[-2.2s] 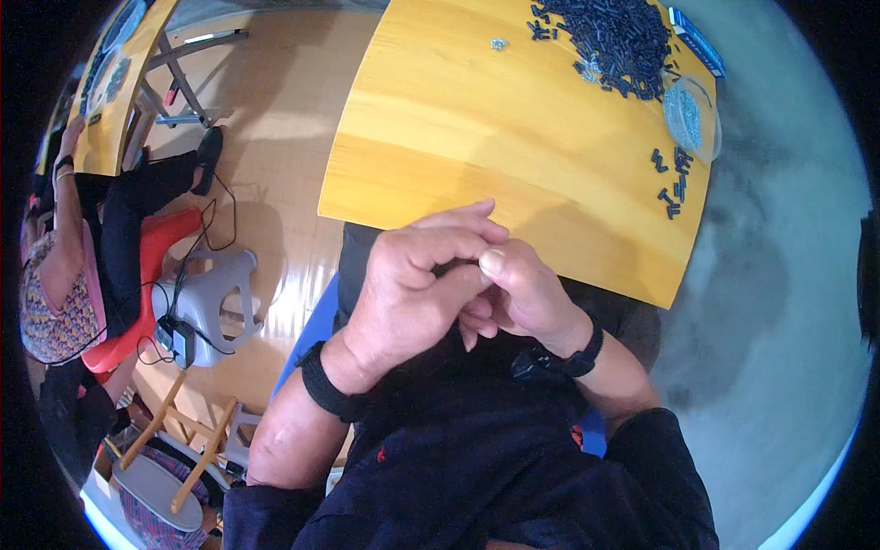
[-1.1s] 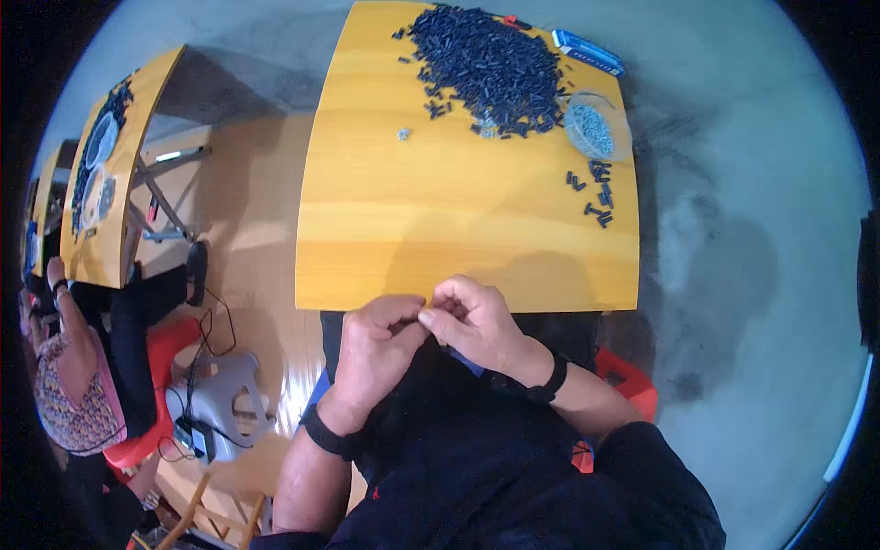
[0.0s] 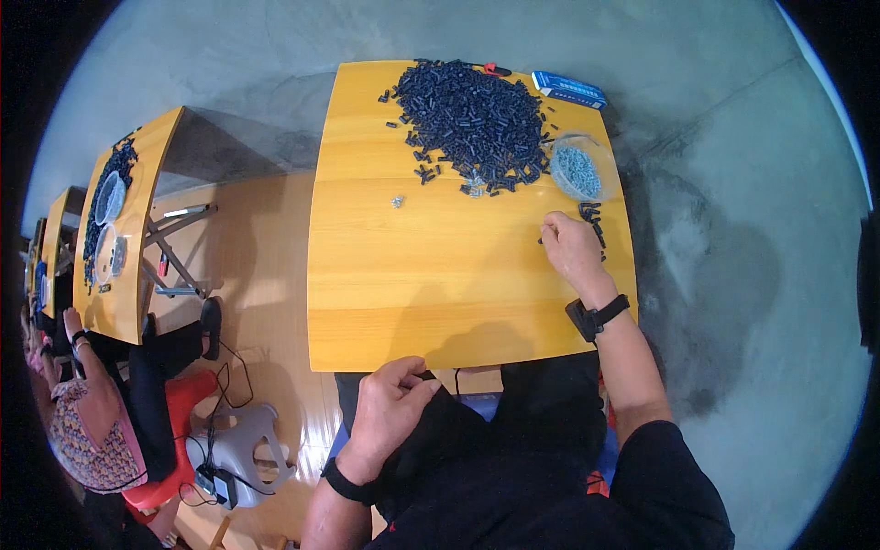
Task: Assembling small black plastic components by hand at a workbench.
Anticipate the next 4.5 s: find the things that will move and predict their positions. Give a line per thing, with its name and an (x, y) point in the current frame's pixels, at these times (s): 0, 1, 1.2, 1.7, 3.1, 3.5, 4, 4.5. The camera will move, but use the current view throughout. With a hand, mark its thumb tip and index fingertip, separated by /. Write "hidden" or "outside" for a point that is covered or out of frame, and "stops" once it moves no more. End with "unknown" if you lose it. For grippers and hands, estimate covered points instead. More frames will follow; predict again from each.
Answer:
small black plastic piece: hidden (513, 176) (520, 210) hidden hidden hidden hidden hidden
black plastic sleeve: hidden hidden hidden hidden (526, 179) (523, 180) (475, 269) (425, 352)
right hand: (546, 228)/(549, 229) (522, 190)/(512, 175) (527, 214)/(527, 202) (538, 222)/(540, 224) (529, 188)/(533, 177) (526, 186)/(531, 185) (481, 276)/(482, 273) (434, 356)/(430, 356)

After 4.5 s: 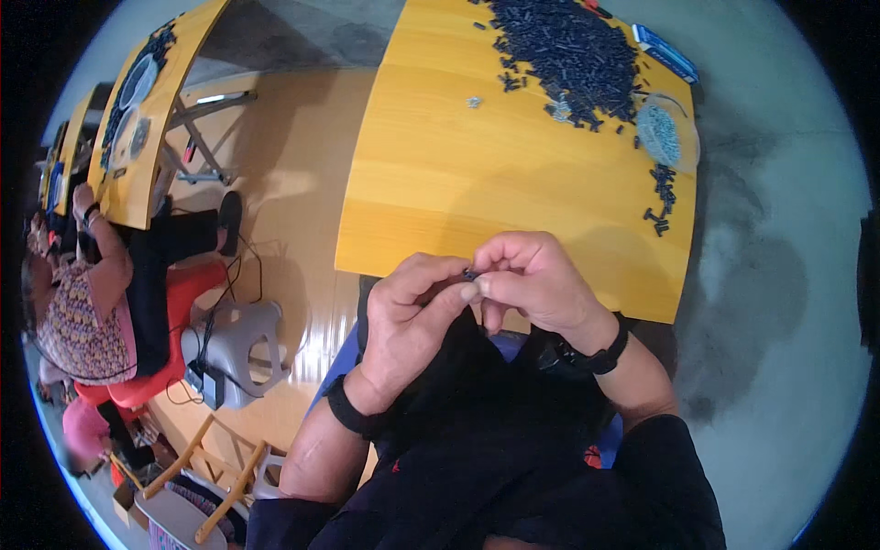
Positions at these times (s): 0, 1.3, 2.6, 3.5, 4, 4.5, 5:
black plastic sleeve: (469, 275) (456, 284) (449, 291) stops
left hand: (466, 294)/(464, 271) (458, 293)/(461, 276) (450, 300)/(446, 288) stops
right hand: (479, 282)/(474, 281) (472, 277)/(455, 282) (574, 135)/(572, 129) (573, 128)/(571, 126) (574, 129)/(575, 131) (581, 129)/(581, 128) (570, 128)/(569, 125)

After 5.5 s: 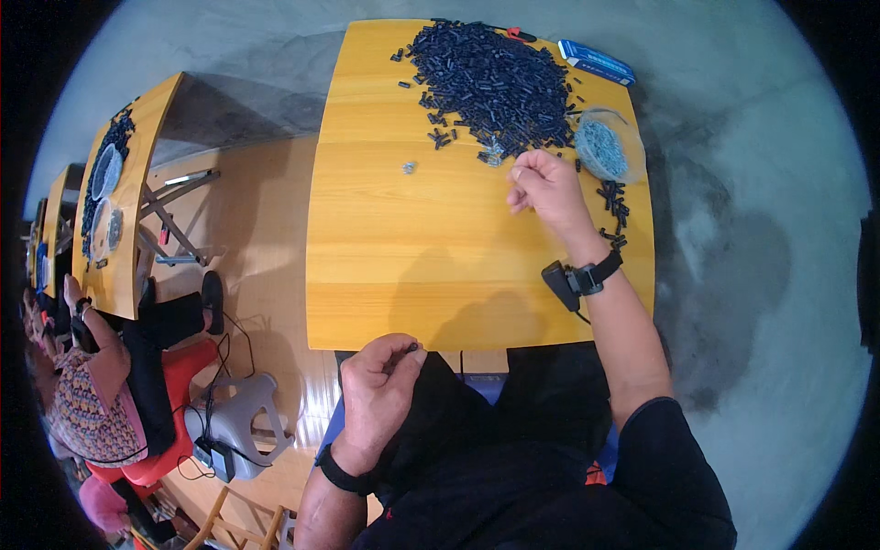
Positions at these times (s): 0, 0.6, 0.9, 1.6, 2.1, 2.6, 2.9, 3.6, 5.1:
black plastic sleeve: (417, 346) (413, 342) (412, 335) (414, 333) (422, 338) (425, 345) (415, 346) (424, 343) (294, 292)
small metal spring: hidden (499, 215) (494, 243) (455, 313) (436, 356) (442, 361) (445, 364) (452, 372) hidden
left hand: (416, 355)/(414, 348) (418, 348)/(415, 341) (418, 343)/(415, 335) (418, 342)/(417, 330) (429, 345)/(429, 336) (431, 349)/(433, 347) (424, 350)/(424, 344) (426, 351)/(429, 335) (304, 298)/(305, 284)
right hand: (516, 170)/(515, 174) (515, 213)/(505, 209) (510, 239)/(494, 230) (465, 312)/(455, 307) (446, 355)/(445, 346) (448, 364)/(453, 362) (440, 370)/(432, 360) (464, 341)/(453, 339) (542, 219)/(540, 220)

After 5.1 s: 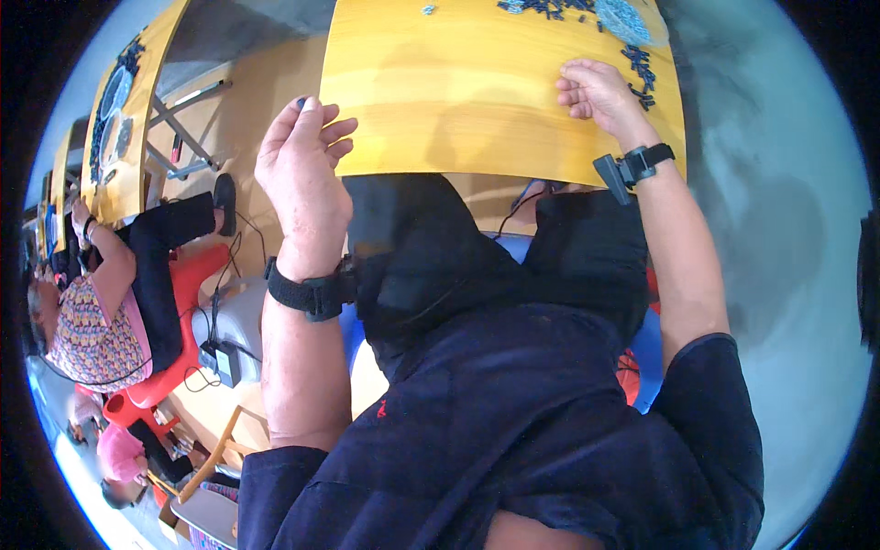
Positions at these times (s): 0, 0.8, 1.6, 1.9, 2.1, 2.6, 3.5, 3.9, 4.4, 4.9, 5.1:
black plastic sleeve: (301, 103) (338, 130) (353, 142) (356, 143) (358, 144) (364, 143) (386, 135) (427, 143) (437, 146) stops
small metal spring: hidden hidden hidden (518, 35) (512, 34) (511, 41) (506, 61) (458, 122) (441, 138) stops
left hand: (310, 105)/(313, 99) (344, 133)/(344, 126) (362, 145)/(358, 135) (366, 145)/(361, 135) (367, 148)/(363, 136) (374, 145)/(369, 135) (393, 141)/(390, 127) (431, 153)/(428, 135) (444, 158)/(445, 142) stops
right hand: (564, 71)/(562, 74) (532, 30)/(520, 21) (537, 35)/(528, 29) (527, 39)/(521, 35) (521, 36)/(517, 35) (534, 38)/(531, 39) (519, 62)/(509, 58) (469, 121)/(460, 121) (451, 138)/(442, 135) stops

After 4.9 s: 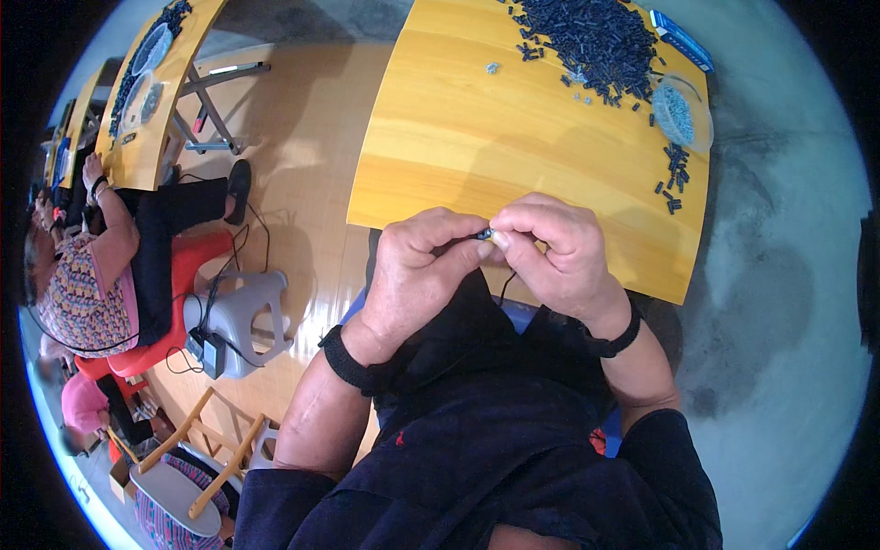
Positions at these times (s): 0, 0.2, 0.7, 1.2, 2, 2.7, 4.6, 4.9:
black plastic sleeve: (483, 235) (480, 237) (477, 229) (475, 235) (472, 242) (464, 235) (490, 239) (490, 240)
small metal spring: (490, 234) (486, 237) hidden hidden (477, 241) (469, 232) hidden hidden
black plastic pin: hidden hidden hidden hidden (562, 82) (565, 99) (503, 233) (501, 234)
left hand: (485, 246)/(492, 232) (482, 246)/(488, 234) (483, 237)/(489, 227) (474, 245)/(481, 234) (477, 252)/(477, 236) (469, 243)/(470, 231) (491, 252)/(494, 238) (491, 252)/(495, 238)
right hand: (503, 233)/(499, 228) (502, 235)/(496, 231) (492, 247)/(485, 222) (487, 252)/(483, 235) (574, 83)/(570, 84) (575, 107)/(572, 105) (515, 232)/(508, 229) (511, 236)/(507, 231)

